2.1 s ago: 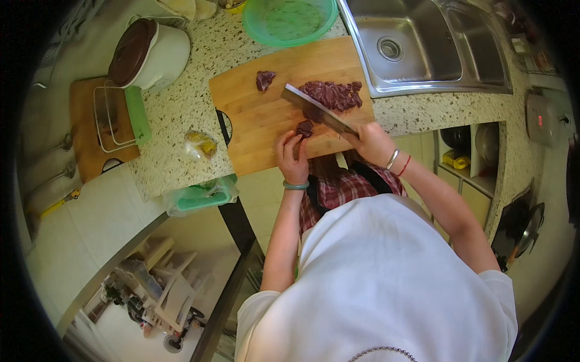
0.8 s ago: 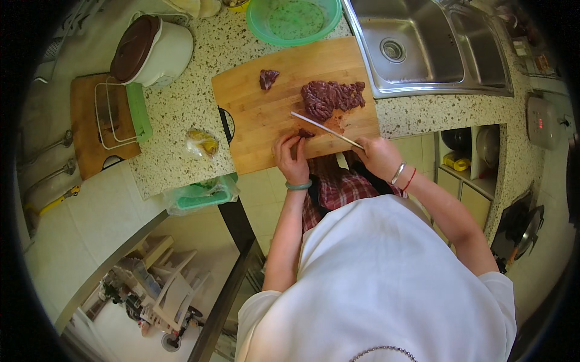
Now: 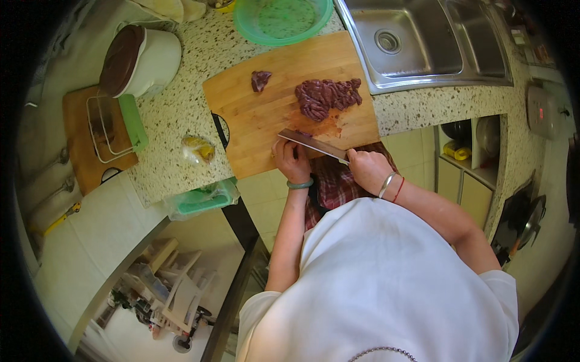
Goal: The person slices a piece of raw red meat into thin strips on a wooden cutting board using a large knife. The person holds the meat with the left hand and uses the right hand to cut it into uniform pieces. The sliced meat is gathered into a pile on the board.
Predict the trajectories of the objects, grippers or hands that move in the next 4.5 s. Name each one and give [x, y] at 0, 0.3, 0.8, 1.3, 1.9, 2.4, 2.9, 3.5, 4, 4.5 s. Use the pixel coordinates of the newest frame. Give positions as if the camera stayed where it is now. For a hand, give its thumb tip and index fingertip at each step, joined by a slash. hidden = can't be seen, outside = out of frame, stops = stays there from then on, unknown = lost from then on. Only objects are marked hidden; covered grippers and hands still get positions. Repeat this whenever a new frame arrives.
steel cleaver with black handle: [315, 146] [313, 145] [301, 141] [314, 123] [318, 136] [322, 133] [323, 127] [326, 134] [329, 136] [333, 141]
left hand: [299, 143]/[296, 143] [298, 144]/[297, 143] [297, 144]/[294, 142] [300, 139]/[297, 139] [301, 140]/[300, 135] [298, 146]/[296, 138] [303, 140]/[299, 131] [300, 143]/[293, 139] [302, 144]/[298, 141] [301, 144]/[298, 143]
right hand: [354, 164]/[356, 161] [352, 164]/[353, 160] [342, 155]/[342, 150] [344, 140]/[351, 139] [349, 151]/[355, 150] [349, 150]/[355, 151] [350, 148]/[357, 149] [355, 153]/[359, 150] [360, 151]/[366, 147] [359, 153]/[370, 153]

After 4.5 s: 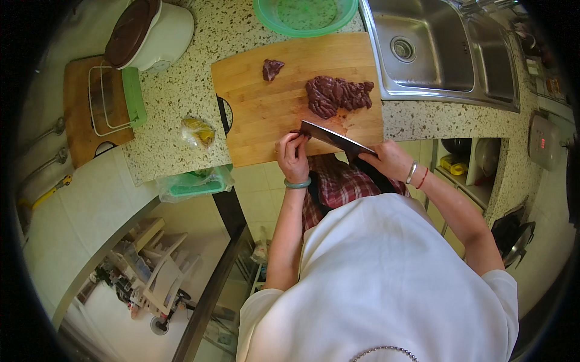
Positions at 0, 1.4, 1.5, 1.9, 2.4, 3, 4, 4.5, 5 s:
steel cleaver with black handle: [336, 140] [332, 137] [329, 136] [304, 125] [304, 122] [324, 116] [353, 93] [323, 98] [279, 112]
small piece of raw red meat: [303, 134] [302, 135] [302, 134] [303, 133] [304, 131] [304, 128] [314, 107] hidden hidden
triangular scrap of raw meat: [272, 69] [272, 69] [272, 69] [272, 69] [272, 69] [272, 69] [272, 69] [270, 75] [212, 197]
left hand: [304, 139]/[301, 138] [304, 137]/[302, 137] [304, 138]/[302, 138] [304, 138]/[301, 138] [306, 140]/[303, 140] [303, 143]/[295, 142] [312, 112]/[308, 100] [273, 78]/[263, 70] [215, 189]/[212, 190]
right hand: [361, 155]/[371, 157] [356, 154]/[368, 156] [355, 153]/[367, 155] [331, 143]/[345, 141] [325, 141]/[337, 141] [350, 140]/[356, 142] [370, 128]/[376, 134] [344, 132]/[352, 137] [307, 137]/[316, 141]

